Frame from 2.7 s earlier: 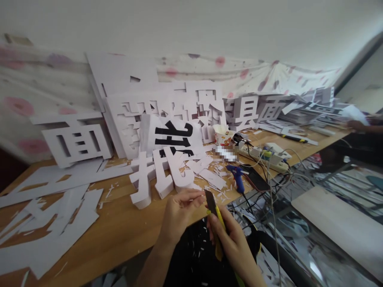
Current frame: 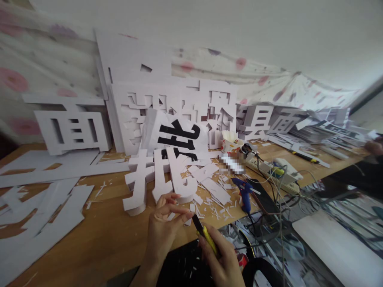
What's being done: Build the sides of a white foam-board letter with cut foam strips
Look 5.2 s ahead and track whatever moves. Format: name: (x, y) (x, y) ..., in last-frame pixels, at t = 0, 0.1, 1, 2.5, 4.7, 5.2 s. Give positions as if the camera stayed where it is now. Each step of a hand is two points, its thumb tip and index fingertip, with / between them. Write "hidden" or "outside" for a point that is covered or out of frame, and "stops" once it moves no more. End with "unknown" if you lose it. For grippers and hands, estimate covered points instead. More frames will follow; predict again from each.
yellow utility knife: (205, 234) (205, 233) (218, 219) (238, 222) (214, 191) (214, 191)
left hand: (193, 210)/(186, 212) (193, 211)/(186, 213) (157, 200)/(161, 209) (208, 156)/(211, 167) (175, 223)/(169, 230) (210, 255)/(223, 257)
right hand: (201, 239)/(196, 239) (201, 239)/(197, 237) (214, 224)/(219, 202) (233, 217)/(236, 203) (270, 266)/(272, 255) (222, 223)/(202, 241)

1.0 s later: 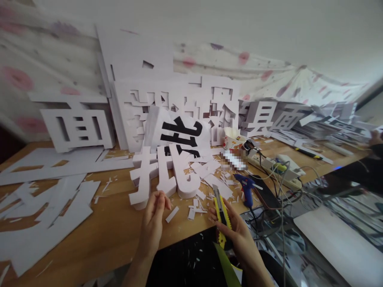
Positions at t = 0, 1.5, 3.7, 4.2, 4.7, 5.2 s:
yellow utility knife: (221, 214) (241, 216) (217, 187) stops
left hand: (162, 195)/(166, 203) (212, 153)/(215, 163) (180, 216)/(175, 223) (215, 245)/(227, 247) (150, 166)/(152, 166) (157, 164)/(157, 163)
right hand: (218, 218)/(222, 197) (236, 211)/(239, 199) (273, 257)/(274, 247) (226, 216)/(207, 233) (229, 206)/(230, 193) (228, 206)/(226, 200)

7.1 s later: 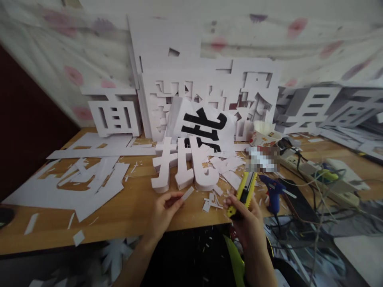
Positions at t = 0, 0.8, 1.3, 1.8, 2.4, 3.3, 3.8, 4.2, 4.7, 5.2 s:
yellow utility knife: (244, 194) (217, 213) (210, 228) (211, 231) (245, 224) (202, 224) (190, 215) (188, 214) (197, 209) (204, 203)
short white foam strip: (187, 195) (194, 209) (184, 222) (191, 232) (206, 234) (175, 201) (175, 197) (175, 196) (170, 174) (170, 176)
left hand: (185, 200)/(185, 197) (188, 213)/(188, 208) (183, 210)/(187, 231) (191, 213)/(191, 237) (204, 221)/(202, 246) (174, 201)/(175, 197) (171, 198)/(174, 198) (170, 196)/(173, 197) (167, 169)/(167, 170) (180, 140)/(176, 137)
right hand: (230, 196)/(235, 193) (202, 209)/(200, 214) (208, 236)/(202, 215) (205, 239)/(209, 216) (243, 224)/(225, 221) (206, 234)/(203, 209) (193, 230)/(189, 207) (192, 229)/(188, 206) (198, 223)/(198, 202) (206, 217)/(204, 198)

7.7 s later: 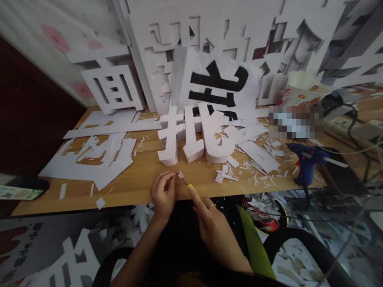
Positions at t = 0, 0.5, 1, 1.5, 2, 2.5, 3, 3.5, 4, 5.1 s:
yellow utility knife: (191, 189) (192, 189) (191, 189) (207, 200) (224, 188) (214, 179) (226, 175) (249, 172) (246, 172) (195, 193)
short white foam strip: (180, 175) (181, 175) (178, 174) (173, 173) (209, 192) (203, 182) (197, 158) hidden hidden (182, 188)
left hand: (174, 175)/(178, 175) (174, 175)/(177, 175) (173, 174)/(175, 174) (166, 169)/(166, 169) (202, 200)/(207, 185) (201, 190)/(206, 176) (194, 162)/(196, 143) (186, 119)/(187, 111) (187, 116)/(188, 111) (177, 186)/(178, 183)
right hand: (201, 211)/(189, 187) (202, 211)/(189, 187) (203, 211)/(190, 187) (206, 208)/(202, 188) (209, 195)/(210, 192) (205, 186)/(203, 182) (214, 177)/(213, 180) (235, 175)/(233, 176) (233, 174)/(232, 175) (192, 201)/(194, 182)

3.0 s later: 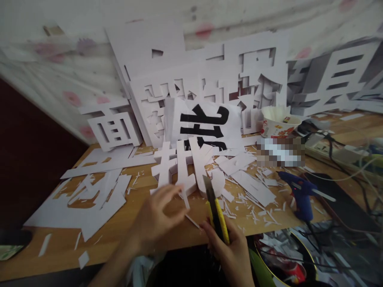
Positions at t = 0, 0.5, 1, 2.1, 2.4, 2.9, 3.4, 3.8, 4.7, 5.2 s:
yellow utility knife: (217, 215) (242, 209) (239, 209) (187, 239) (188, 242) (183, 247) (179, 246) (179, 246) (180, 239) (182, 243)
short white foam strip: (185, 199) hidden hidden (173, 232) (169, 222) (171, 221) (172, 218) stops
left hand: (183, 202)/(184, 181) (177, 153)/(178, 146) (177, 151)/(178, 146) (169, 230)/(170, 227) (161, 220)/(164, 221) (164, 227)/(165, 221) (164, 225)/(165, 227) stops
right hand: (204, 220)/(205, 220) (227, 213)/(228, 212) (225, 213)/(226, 212) (184, 251)/(186, 224) (185, 252)/(184, 226) (186, 264)/(181, 237) (185, 265)/(179, 239) (185, 264)/(179, 240) (200, 277)/(179, 238) (181, 278)/(184, 259)

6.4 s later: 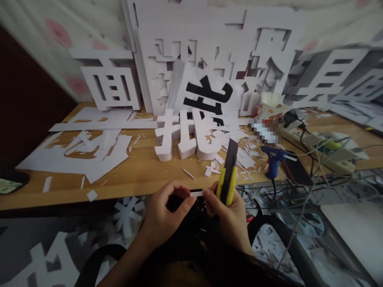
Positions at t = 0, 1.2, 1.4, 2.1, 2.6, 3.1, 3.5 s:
yellow utility knife: (227, 179) (205, 178) (194, 177) (178, 183) (177, 181) stops
short white foam strip: (196, 194) (184, 179) (169, 169) stops
left hand: (190, 194)/(190, 194) (183, 176)/(186, 176) (168, 170)/(171, 166) (163, 169)/(166, 170) stops
right hand: (203, 189)/(209, 192) (188, 181)/(190, 183) (187, 185)/(191, 171) (180, 193)/(174, 175) (183, 194)/(174, 177) (186, 195)/(174, 176) (188, 195)/(176, 177)

